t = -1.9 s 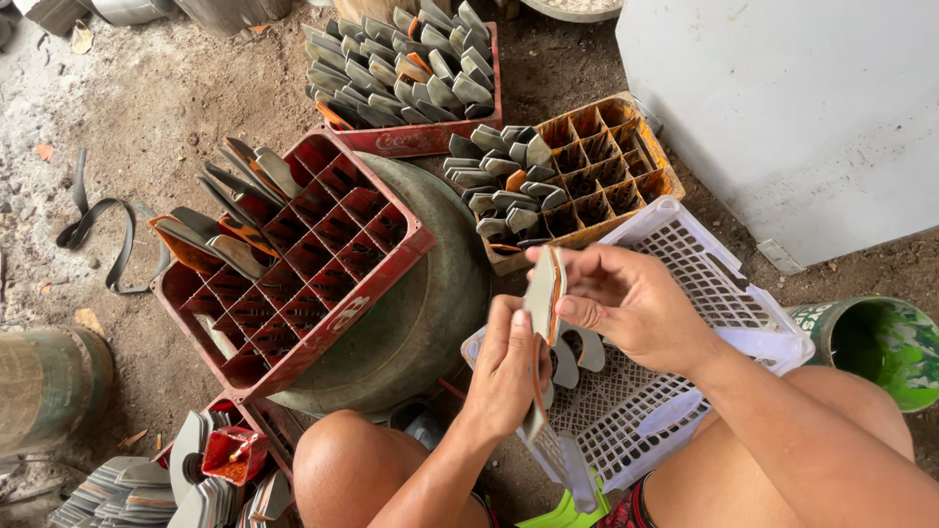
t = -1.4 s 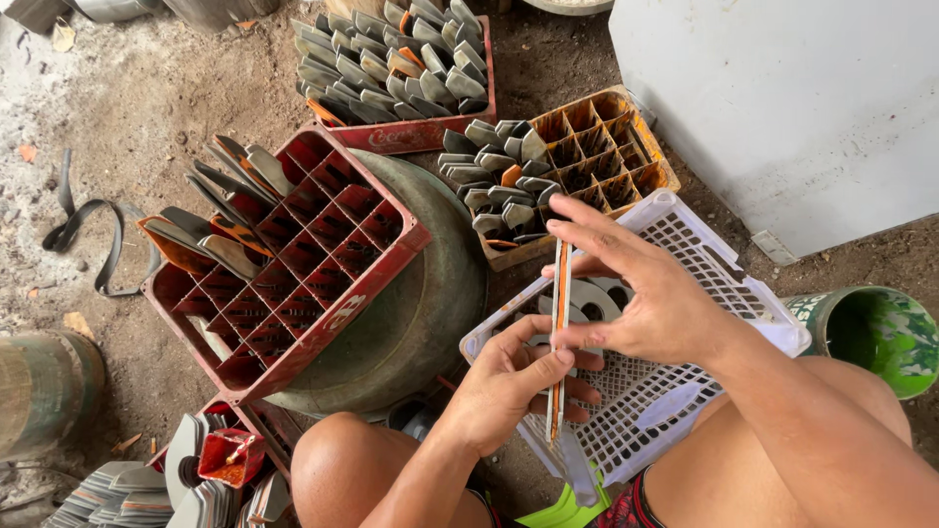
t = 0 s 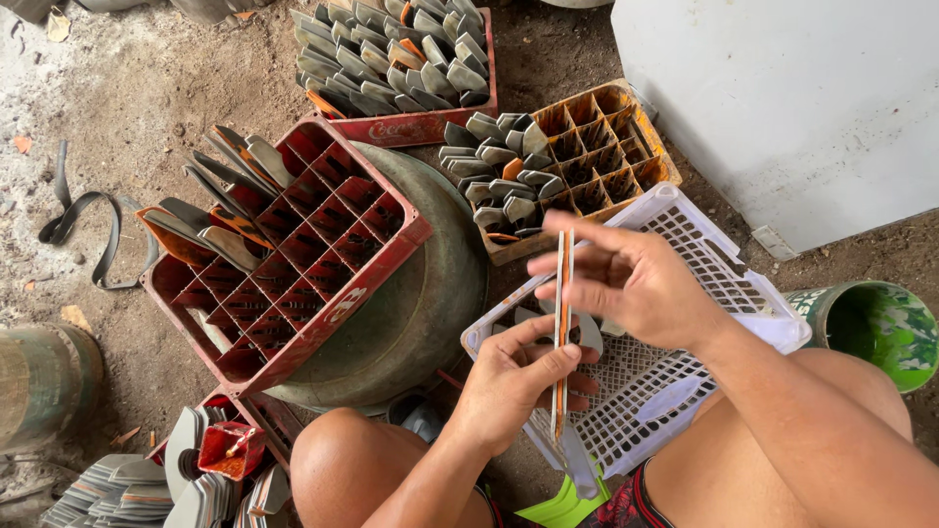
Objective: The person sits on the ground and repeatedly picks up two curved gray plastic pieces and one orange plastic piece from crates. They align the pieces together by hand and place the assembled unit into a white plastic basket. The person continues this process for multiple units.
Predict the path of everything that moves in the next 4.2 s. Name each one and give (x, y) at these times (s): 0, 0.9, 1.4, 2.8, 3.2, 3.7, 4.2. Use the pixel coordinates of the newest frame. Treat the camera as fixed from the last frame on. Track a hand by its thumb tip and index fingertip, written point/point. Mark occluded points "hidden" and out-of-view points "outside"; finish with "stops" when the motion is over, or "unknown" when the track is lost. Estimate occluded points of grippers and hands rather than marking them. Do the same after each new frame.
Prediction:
gray and orange curved plastic piece stack: (562, 330) (575, 337) (570, 323) (570, 338) (509, 306) (494, 299) (572, 302)
left hand: (572, 347)/(578, 325) (582, 358)/(591, 338) (575, 351)/(575, 320) (511, 322)/(586, 349) (449, 313)/(517, 326) (459, 312)/(505, 327) (583, 375)/(556, 333)
right hand: (573, 293)/(552, 225) (582, 350)/(558, 226) (585, 308)/(561, 278) (567, 336)/(564, 238) (567, 416)/(540, 222) (537, 400)/(524, 234) (577, 280)/(549, 230)

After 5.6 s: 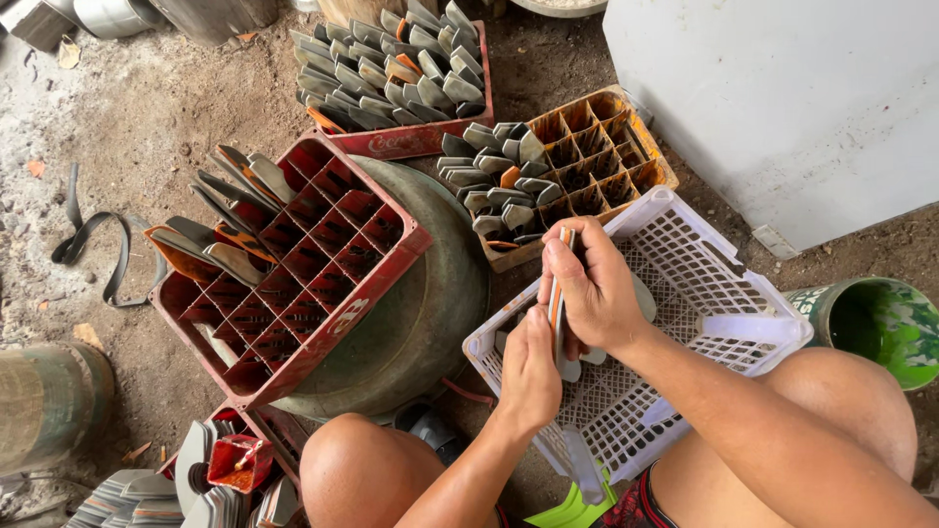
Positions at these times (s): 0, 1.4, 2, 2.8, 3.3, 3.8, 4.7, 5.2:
gray and orange curved plastic piece stack: (558, 301) (586, 332) (578, 310) (563, 286) (530, 265) (560, 339) (548, 333) (549, 333)
left hand: (531, 311)/(574, 317) (565, 320)/(589, 364) (533, 302)/(576, 327) (543, 273)/(560, 317) (504, 264)/(547, 299) (435, 317)/(419, 320) (453, 347)/(430, 343) (455, 353)/(430, 350)
right hand: (555, 250)/(546, 247) (602, 198)/(591, 273) (601, 181)/(600, 248) (634, 198)/(572, 256) (529, 301)/(523, 262) (571, 351)/(585, 336) (557, 341)/(566, 323) (558, 337)/(568, 321)

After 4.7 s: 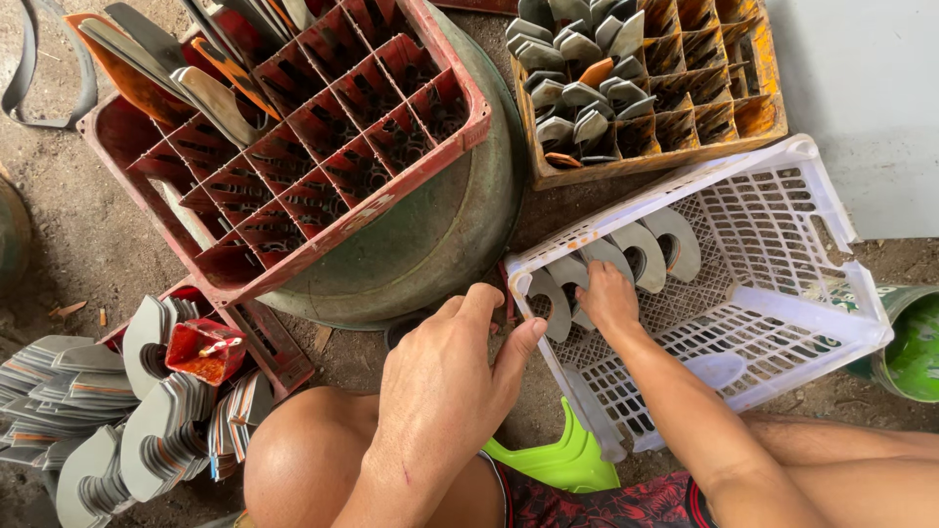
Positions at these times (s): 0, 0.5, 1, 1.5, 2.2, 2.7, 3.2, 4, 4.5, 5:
gray and orange curved plastic piece stack: (574, 283) (575, 283) (599, 289) stops
gray and orange curved plastic piece stack: (285, 13) (285, 13) (285, 13) (285, 13) outside outside outside (740, 306) (764, 313) (801, 251)
left hand: (540, 326)/(496, 307) (539, 333)/(492, 316) (547, 371)/(495, 342) (566, 369)/(510, 327) (531, 317)/(520, 310) (536, 314)/(524, 306) (509, 296)/(475, 282) (657, 411)/(656, 298) (710, 414)/(695, 333) (679, 332)/(704, 288)
right hand: (578, 293)/(593, 274) (580, 288)/(595, 272) (595, 348)/(610, 329) outside outside outside outside (911, 266)/(743, 166) (858, 256)/(761, 138) outside/(912, 108)

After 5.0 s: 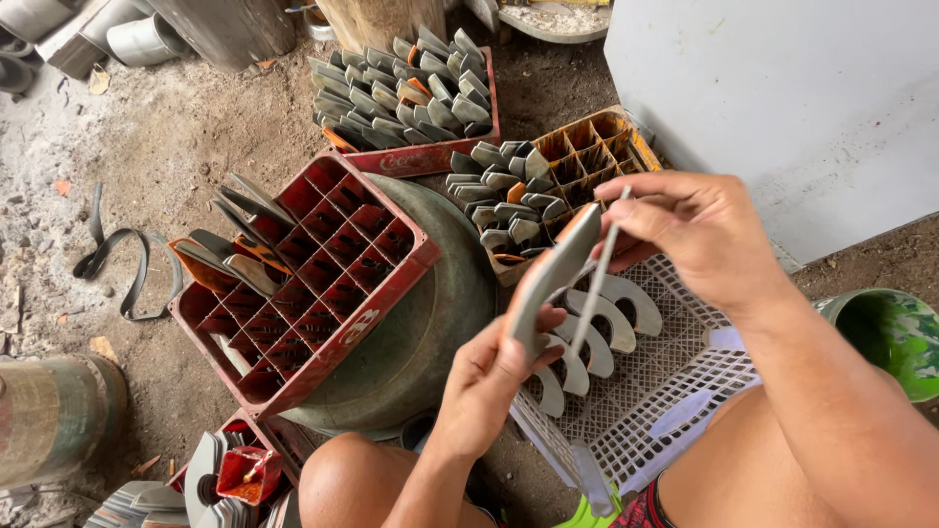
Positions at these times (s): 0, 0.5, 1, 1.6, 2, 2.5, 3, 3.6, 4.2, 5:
gray and orange curved plastic piece stack: (560, 279) (531, 278) (537, 290) (567, 331) (560, 337) (556, 326) (548, 324) (546, 311) (567, 322) (569, 313)
left hand: (524, 341)/(550, 316) (471, 311)/(494, 295) (514, 301)/(541, 302) (574, 348)/(587, 336) (569, 351)/(584, 342) (567, 350)/(576, 324) (559, 346)/(572, 319) (555, 340)/(571, 337) (574, 354)/(584, 347) (547, 327)/(574, 334)
right hand: (620, 210)/(602, 197) (593, 203)/(573, 203) (557, 303)/(541, 212) (565, 326)/(530, 225) (557, 330)/(527, 233) (561, 323)/(526, 221) (547, 322)/(517, 224) (538, 318)/(524, 197) (549, 268)/(534, 265) (561, 265)/(532, 253)

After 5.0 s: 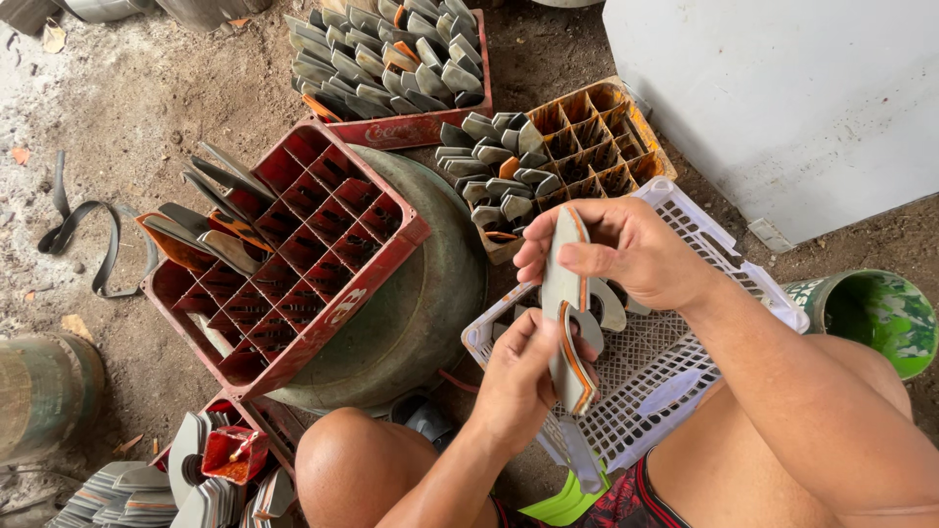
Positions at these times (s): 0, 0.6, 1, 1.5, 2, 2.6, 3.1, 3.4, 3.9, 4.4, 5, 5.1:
gray and orange curved plastic piece stack: (568, 305) (567, 311) (572, 292) (557, 253) (586, 263) (572, 259) (541, 226) (585, 319) (537, 345) stops
left hand: (544, 318)/(572, 324) (538, 297)/(574, 334) (504, 290)/(573, 334) (538, 291)/(562, 306) (603, 309)/(577, 301) (597, 312)/(559, 274) (567, 305)/(541, 264) (501, 336)/(468, 285) (460, 324)/(440, 300) (476, 337)/(458, 310) (468, 361)/(447, 339) (470, 364)/(448, 344)
right hand: (562, 257)/(531, 243) (592, 184)/(560, 259) (637, 152)/(591, 240) (606, 148)/(553, 217) (613, 157)/(581, 223) (592, 161)/(553, 216) (551, 231)/(546, 234) (603, 325)/(593, 307) (549, 344)/(547, 327) (536, 357)/(546, 335) stops

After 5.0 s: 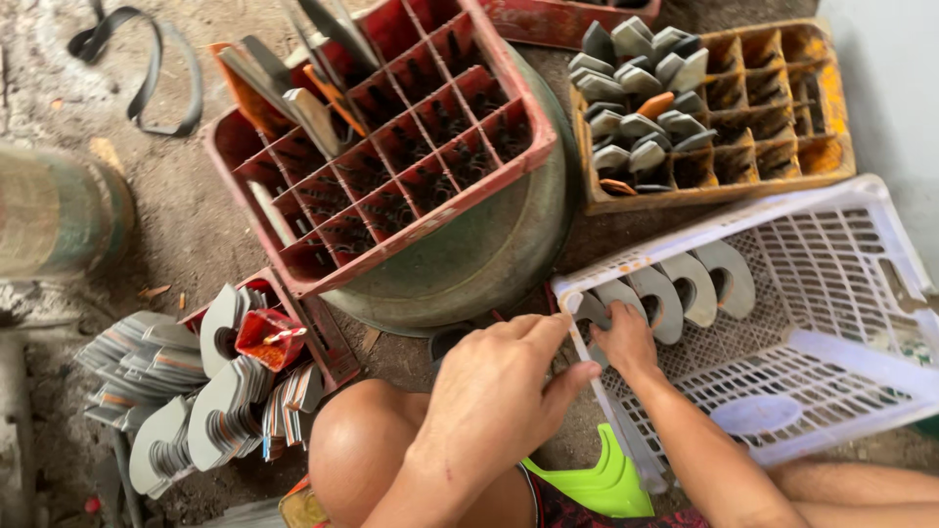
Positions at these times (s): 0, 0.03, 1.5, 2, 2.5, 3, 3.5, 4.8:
gray curved plastic piece stack: (335, 29) (335, 29) outside outside (479, 100) (691, 309) (888, 418) outside
left hand: (591, 375)/(562, 334) (593, 378)/(561, 340) (558, 317)/(551, 308) (566, 319)/(556, 309) (481, 203)/(421, 170) (725, 337)/(728, 255) (693, 388)/(718, 363) (748, 388)/(736, 323)
right hand: (592, 329)/(609, 315) (592, 330)/(609, 316) (338, 12)/outside outside (566, 7)/(560, 13) (796, 188)/(745, 183) outside/(846, 230) (808, 360)/(821, 217)

